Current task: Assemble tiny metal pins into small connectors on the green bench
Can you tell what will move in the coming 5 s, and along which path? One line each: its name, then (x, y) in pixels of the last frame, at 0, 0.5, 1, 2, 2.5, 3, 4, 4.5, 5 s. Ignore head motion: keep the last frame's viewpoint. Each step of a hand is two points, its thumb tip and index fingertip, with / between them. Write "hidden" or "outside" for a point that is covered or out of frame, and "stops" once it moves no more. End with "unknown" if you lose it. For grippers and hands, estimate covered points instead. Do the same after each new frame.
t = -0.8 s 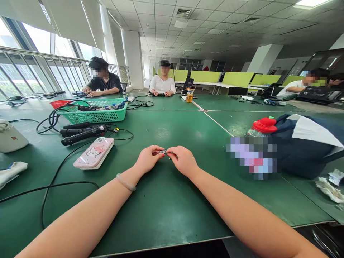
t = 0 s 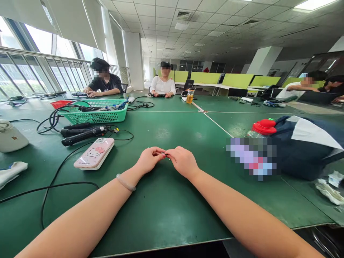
right hand: (168, 155)/(165, 154) (169, 154)/(167, 155) (171, 158)/(170, 154) (175, 155)/(172, 159) (178, 156)/(171, 157) (173, 156)/(172, 157) (170, 155)/(167, 156) (169, 155)/(164, 155) (167, 155)/(162, 155)

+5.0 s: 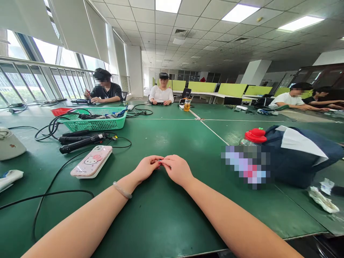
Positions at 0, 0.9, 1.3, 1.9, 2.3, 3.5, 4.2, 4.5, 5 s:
small blue and silver connector: (160, 162) hidden hidden (142, 153) hidden hidden hidden hidden hidden
left hand: (163, 162)/(165, 159) (160, 158)/(164, 155) (158, 159)/(162, 155) (140, 153)/(144, 148) (122, 154)/(126, 150) (120, 153)/(125, 150) (123, 155)/(127, 151) (122, 154)/(125, 150) (124, 153)/(127, 148)
right hand: (164, 163)/(160, 163) (161, 161)/(157, 158) (161, 161)/(157, 159) (164, 161)/(159, 152) (166, 163)/(161, 153) (166, 164)/(161, 155) (168, 164)/(162, 154) (168, 164)/(162, 154) (167, 165)/(162, 164)

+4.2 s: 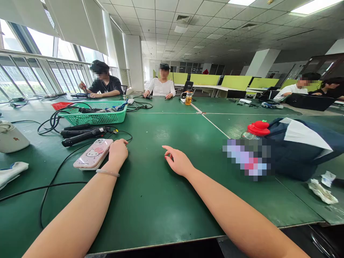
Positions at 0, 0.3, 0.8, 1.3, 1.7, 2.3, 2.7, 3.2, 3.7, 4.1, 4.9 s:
left hand: (123, 148)/(127, 144) (123, 148)/(126, 144) (124, 146)/(127, 141) (149, 146)/(153, 143) (161, 149)/(163, 144) (159, 148)/(163, 146) (160, 149)/(163, 148) (161, 153)/(162, 147) (162, 155)/(165, 147) (162, 156)/(165, 145) (162, 158)/(165, 144)
right hand: (168, 157)/(162, 147) (167, 157)/(162, 147) (167, 157)/(162, 157) (160, 163)/(161, 155) (158, 161)/(163, 156) (160, 156)/(164, 156) (163, 154)/(165, 156) (166, 154)/(164, 152) (166, 152)/(164, 149) (166, 152)/(164, 148) (164, 154)/(163, 149)

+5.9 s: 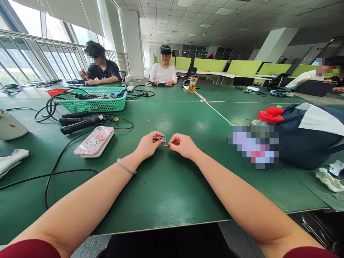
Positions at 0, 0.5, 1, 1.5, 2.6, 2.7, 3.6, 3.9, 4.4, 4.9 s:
left hand: (163, 142)/(163, 138) (167, 146)/(163, 143) (168, 147)/(163, 143) (165, 142)/(161, 139) (165, 146)/(163, 141) (165, 147)/(163, 141) (165, 145)/(163, 140) (164, 143)/(162, 138) (164, 145)/(161, 141) (166, 148)/(164, 145)

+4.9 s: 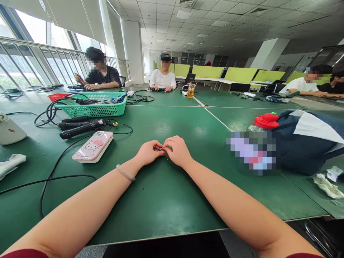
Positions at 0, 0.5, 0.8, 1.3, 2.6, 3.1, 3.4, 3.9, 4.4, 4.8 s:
left hand: (165, 154)/(163, 150) (165, 153)/(163, 150) (164, 152)/(162, 148) (164, 152)/(162, 149) (167, 156)/(162, 151) (167, 157)/(163, 153) (167, 156)/(163, 152) (165, 150)/(164, 146) (165, 149)/(167, 146) (127, 141)/(129, 137)
right hand: (164, 147)/(164, 150) (166, 147)/(164, 149) (169, 157)/(168, 154) (168, 153)/(170, 156) (168, 149)/(167, 151) (168, 149)/(166, 152) (167, 149)/(165, 152) (166, 149)/(167, 150) (162, 152)/(165, 153) (167, 148)/(169, 152)

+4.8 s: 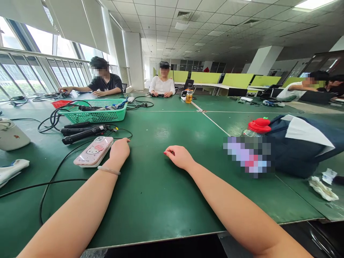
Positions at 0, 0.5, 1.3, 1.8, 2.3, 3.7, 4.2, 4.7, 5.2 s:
left hand: (127, 145)/(130, 142) (128, 146)/(129, 144) (151, 145)/(154, 144) (158, 149)/(160, 149) (159, 149)/(160, 149) (160, 148)/(161, 147) (157, 148)/(159, 148) (162, 153)/(163, 148) (162, 153)/(164, 148)
right hand: (166, 152)/(167, 156) (167, 154)/(167, 157) (158, 161)/(162, 155) (159, 158)/(161, 158) (157, 158)/(158, 153) (163, 152)/(160, 149) (166, 150)/(160, 150) (164, 150)/(164, 151) (163, 151)/(164, 153)

